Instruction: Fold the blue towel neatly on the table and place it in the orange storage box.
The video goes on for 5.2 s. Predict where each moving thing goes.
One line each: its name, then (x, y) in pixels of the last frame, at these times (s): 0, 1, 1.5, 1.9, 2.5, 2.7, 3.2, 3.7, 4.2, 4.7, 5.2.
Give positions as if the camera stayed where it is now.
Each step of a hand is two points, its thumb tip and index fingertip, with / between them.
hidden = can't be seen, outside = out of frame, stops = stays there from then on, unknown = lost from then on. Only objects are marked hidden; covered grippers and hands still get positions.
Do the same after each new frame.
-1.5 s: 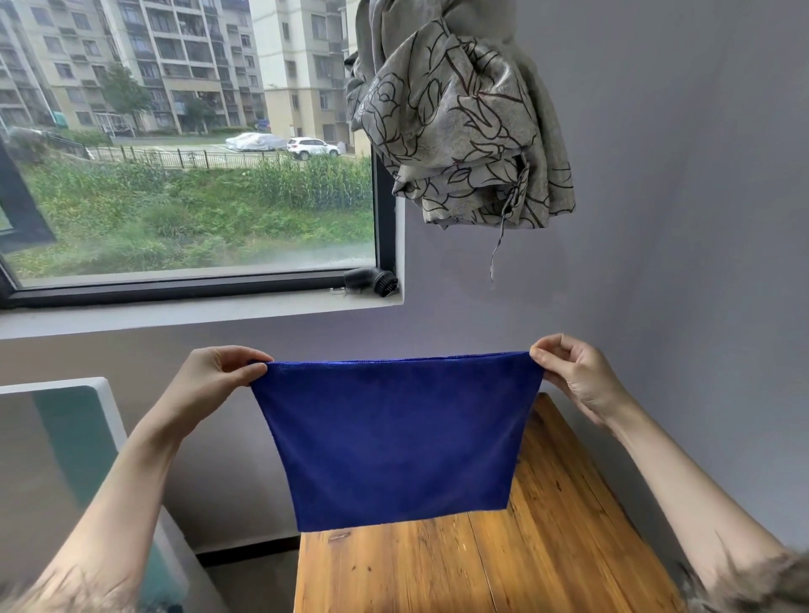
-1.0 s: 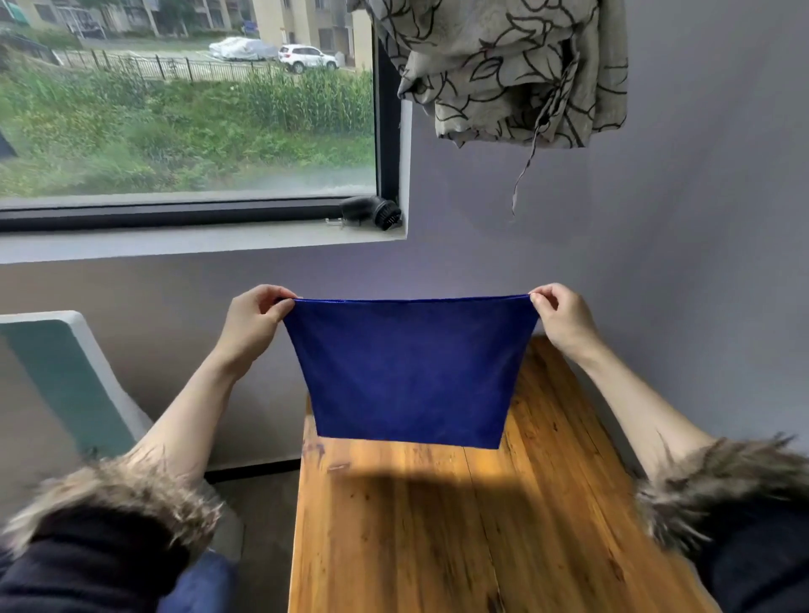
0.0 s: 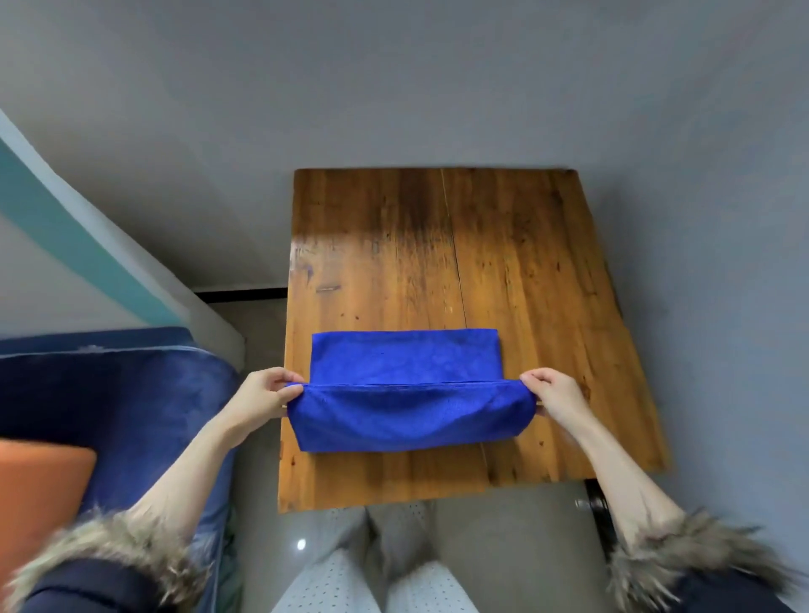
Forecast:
blue towel: (407, 394) (405, 365) (405, 371) (405, 371) (405, 371) (405, 371) (379, 344) (430, 340) (435, 341) (440, 344) (442, 346)
left hand: (299, 388)/(305, 388) (312, 338)/(315, 318) (365, 364)/(363, 337) (344, 369)/(340, 344) (314, 385)/(302, 388) (312, 383)/(304, 388) (298, 344)/(296, 341) (417, 325)/(413, 314) (467, 346)/(463, 337) (420, 355)/(419, 332) (439, 348)/(434, 323)
right hand: (523, 377)/(517, 380) (494, 321)/(500, 313) (439, 363)/(446, 335) (427, 372)/(436, 342) (378, 406)/(380, 375) (378, 405)/(380, 375) (372, 369)/(372, 338) (467, 372)/(460, 358) (479, 369)/(470, 365) (472, 362)/(475, 363) (478, 342)/(484, 323)

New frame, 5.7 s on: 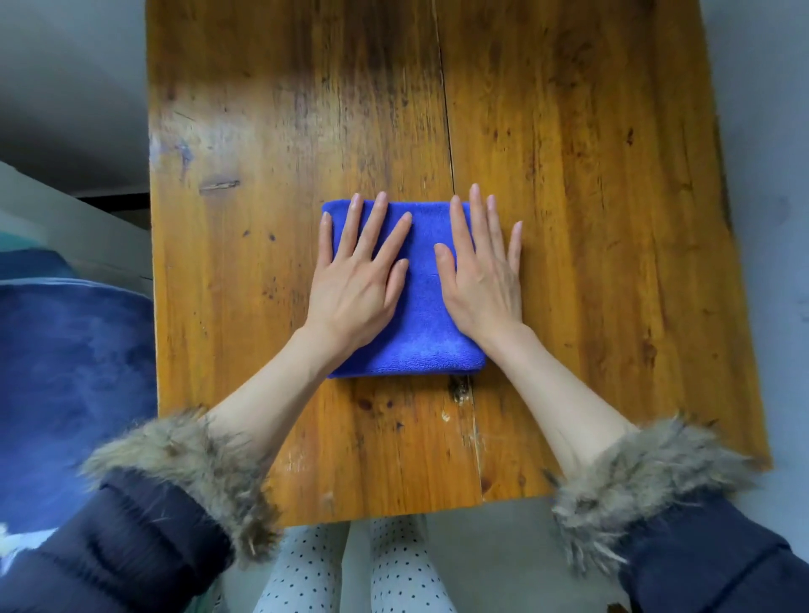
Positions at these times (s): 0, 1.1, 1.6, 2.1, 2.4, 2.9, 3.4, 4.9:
blue towel: (411, 291) (399, 290) (403, 314) (213, 437) outside outside outside outside
left hand: (401, 260)/(400, 215) (319, 282)/(347, 277) (339, 313)/(342, 291) (113, 458)/(116, 412) outside outside outside outside
right hand: (440, 245)/(458, 197) (453, 273)/(456, 287) (461, 298)/(456, 292) (299, 383)/(301, 348) outside outside outside outside

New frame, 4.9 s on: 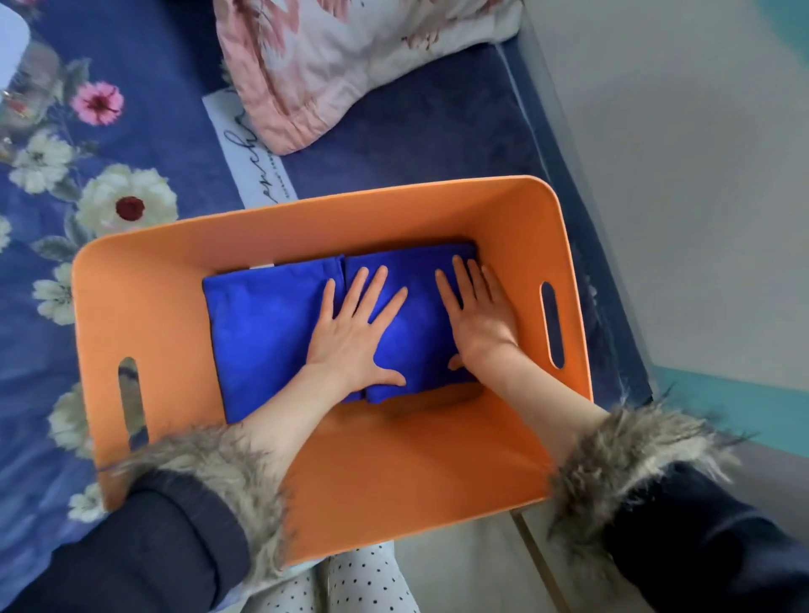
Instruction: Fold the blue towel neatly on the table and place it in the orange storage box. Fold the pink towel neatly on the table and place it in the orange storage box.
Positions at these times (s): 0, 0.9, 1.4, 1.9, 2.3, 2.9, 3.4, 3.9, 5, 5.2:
blue towel: (411, 321) (409, 339) stops
left hand: (408, 377)/(399, 282) (442, 541)/(472, 414) unknown
right hand: (447, 360)/(442, 265) (580, 605)/(657, 500) unknown

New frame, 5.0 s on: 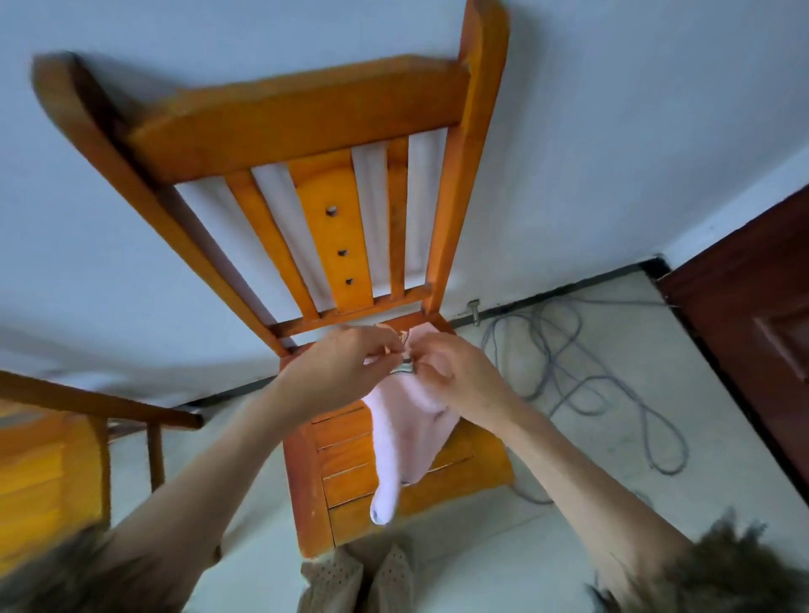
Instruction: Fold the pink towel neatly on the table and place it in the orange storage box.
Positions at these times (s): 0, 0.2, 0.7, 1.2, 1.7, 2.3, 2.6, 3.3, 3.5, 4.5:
pink towel with striped edges: (407, 417) (361, 411) hidden hidden hidden hidden hidden hidden hidden hidden
left hand: (402, 351)/(408, 352) (364, 310)/(373, 307) unknown
right hand: (408, 359)/(402, 359) (369, 325)/(368, 323) unknown

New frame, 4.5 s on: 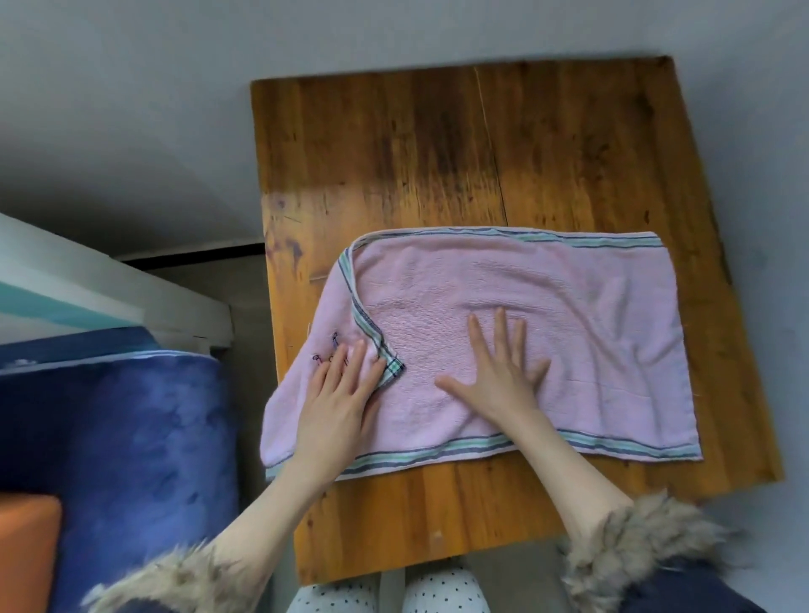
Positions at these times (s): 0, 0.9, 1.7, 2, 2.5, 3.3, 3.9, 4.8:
pink towel with striped edges: (487, 344) (493, 313) (488, 309) (488, 309) (488, 309) (463, 308) (471, 313) (478, 310)
left hand: (378, 396)/(377, 363) (277, 221)/(284, 220) (348, 250)/(325, 214) (334, 261)/(325, 222) (373, 318)/(368, 277) (579, 381)/(586, 338) (623, 372)/(620, 351) (682, 371)/(677, 377)
right hand: (434, 378)/(471, 315) (506, 334)/(536, 277) (361, 433)/(348, 374) (323, 448)/(297, 410) (409, 423)/(404, 389) (706, 385)/(714, 405) (726, 352)/(701, 351) (725, 243)/(710, 260)

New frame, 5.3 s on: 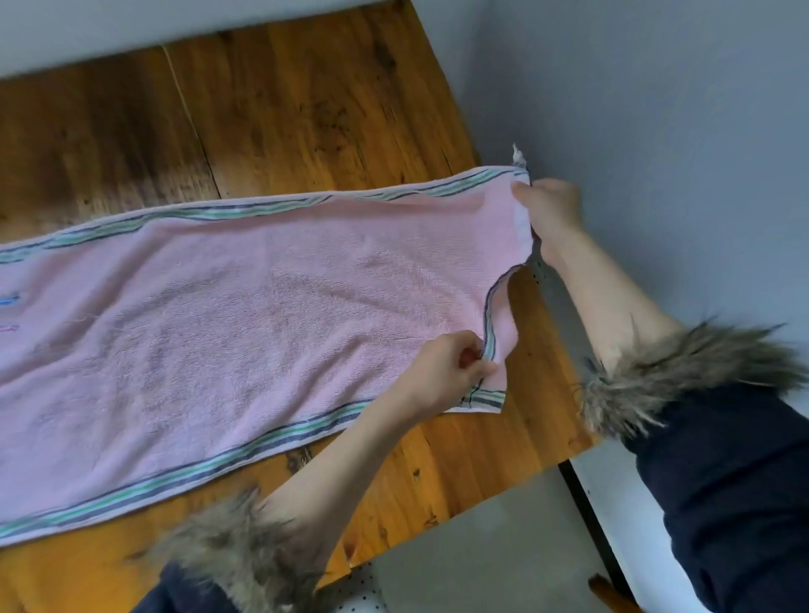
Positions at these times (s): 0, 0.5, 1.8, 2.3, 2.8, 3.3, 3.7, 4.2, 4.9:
pink towel with striped edges: (240, 335) (174, 349) (157, 368) (182, 457) (202, 452) (204, 458) (191, 463) (135, 464) outside
left hand: (494, 358)/(478, 368) (232, 387)/(203, 402) (23, 502)/(26, 457) (12, 432)/(50, 412) outside outside outside outside unknown
right hand: (513, 187)/(510, 200) (280, 110)/(297, 127) (157, 376)/(154, 313) (197, 460)/(218, 466) (184, 276)/(186, 254) (209, 276)/(219, 271) (188, 291)/(198, 300) (149, 265)/(157, 262) unknown

